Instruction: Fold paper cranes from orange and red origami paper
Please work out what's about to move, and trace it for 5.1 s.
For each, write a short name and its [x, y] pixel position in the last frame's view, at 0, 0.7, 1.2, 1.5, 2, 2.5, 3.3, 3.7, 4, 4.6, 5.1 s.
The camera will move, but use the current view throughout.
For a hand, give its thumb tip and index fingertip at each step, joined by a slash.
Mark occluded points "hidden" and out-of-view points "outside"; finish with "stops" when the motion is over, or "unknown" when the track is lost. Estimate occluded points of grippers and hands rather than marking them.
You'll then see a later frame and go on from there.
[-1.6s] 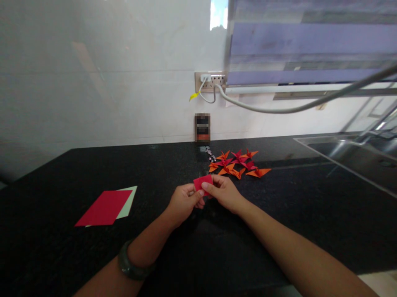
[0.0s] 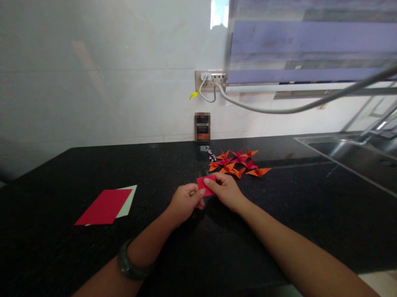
folded red origami paper: [206, 185] [206, 183] [205, 182] [205, 184] [205, 187] [205, 182] [203, 178] stops
left hand: [207, 191]/[203, 200] [199, 180]/[200, 184] [199, 181]/[198, 184] [200, 181]/[198, 184] [201, 182]/[198, 185] [200, 182]/[196, 184] [201, 182]/[197, 181] [202, 183]/[199, 182] [201, 182]/[198, 179] [202, 183]/[198, 183] [203, 183]/[200, 182]
right hand: [205, 180]/[205, 185] [205, 183]/[207, 186] [203, 185]/[202, 187] [200, 188]/[200, 189] [198, 195]/[201, 197] [200, 188]/[198, 181] [201, 183]/[200, 181] [202, 185]/[201, 183] [202, 184]/[203, 184] [203, 183]/[206, 188] [207, 183]/[209, 188]

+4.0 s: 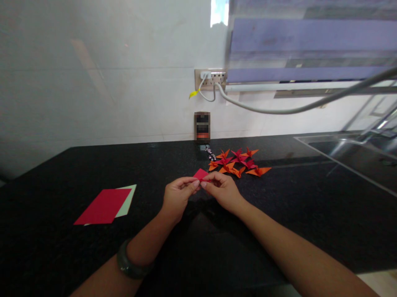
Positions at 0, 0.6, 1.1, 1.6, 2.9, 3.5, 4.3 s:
folded red origami paper: [201, 175] [200, 177] [202, 177] [200, 179] [202, 181] stops
left hand: [200, 182]/[197, 179] [201, 182]/[198, 183] [202, 182]/[199, 182] [203, 184]/[200, 187] [203, 184]/[202, 190] [201, 184]/[201, 192] [204, 185]/[201, 193]
right hand: [202, 184]/[203, 184] [203, 182]/[206, 187] [206, 182]/[208, 187] [204, 183]/[210, 192] [202, 185]/[207, 189] [201, 188]/[205, 193] [203, 189]/[205, 194]

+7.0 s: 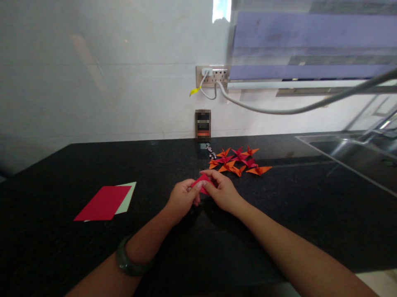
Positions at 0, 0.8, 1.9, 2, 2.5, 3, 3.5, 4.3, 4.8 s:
left hand: [204, 182]/[201, 191] [204, 183]/[202, 193] [205, 184]/[204, 182] [206, 185]/[204, 181] [203, 184]/[201, 179] [201, 181]/[199, 178] [200, 180]/[203, 181] [203, 182]/[207, 183] [200, 179]/[205, 180]
right hand: [204, 183]/[199, 174] [204, 185]/[197, 178] [207, 178]/[207, 177] [208, 178]/[208, 176] [205, 180]/[207, 173] [204, 184]/[206, 183] [205, 185]/[202, 186] [207, 182]/[209, 188] [202, 180]/[205, 183]

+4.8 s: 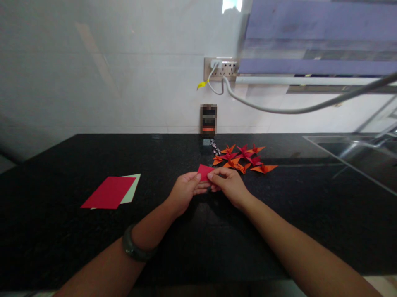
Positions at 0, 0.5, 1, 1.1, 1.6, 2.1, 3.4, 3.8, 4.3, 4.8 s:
folded red origami paper: [205, 172] [206, 174] [206, 174] [206, 174] [205, 173] [204, 175] [205, 176] [206, 176] [205, 180] [204, 184]
right hand: [207, 175]/[210, 178] [209, 177]/[213, 183] [210, 176]/[215, 184] [211, 176]/[214, 184] [211, 176]/[214, 184] [208, 178]/[210, 178] [207, 181]/[205, 170] [206, 180]/[211, 174] [209, 176]/[204, 172] [210, 184]/[199, 179]

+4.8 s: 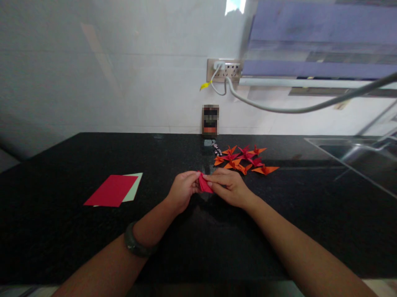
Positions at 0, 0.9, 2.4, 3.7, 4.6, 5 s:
left hand: [202, 173]/[204, 179] [207, 175]/[206, 184] [208, 176]/[207, 182] [206, 174]/[202, 176] [211, 181]/[206, 184] [211, 181]/[207, 180]
right hand: [211, 184]/[200, 179] [206, 179]/[211, 186] [206, 183]/[213, 194] [207, 181]/[211, 186] [209, 178]/[205, 175] [208, 178]/[203, 171]

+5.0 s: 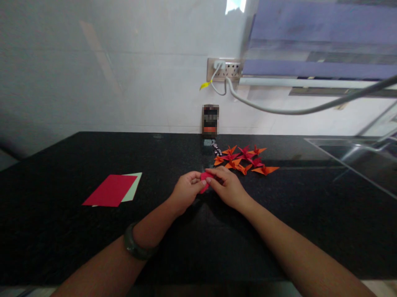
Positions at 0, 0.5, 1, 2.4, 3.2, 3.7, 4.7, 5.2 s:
right hand: [208, 179]/[203, 171] [205, 183]/[202, 171] [205, 183]/[201, 173] [205, 183]/[202, 176] [207, 180]/[204, 174] [210, 177]/[210, 175] [207, 177]/[208, 178] [209, 180]/[206, 178]

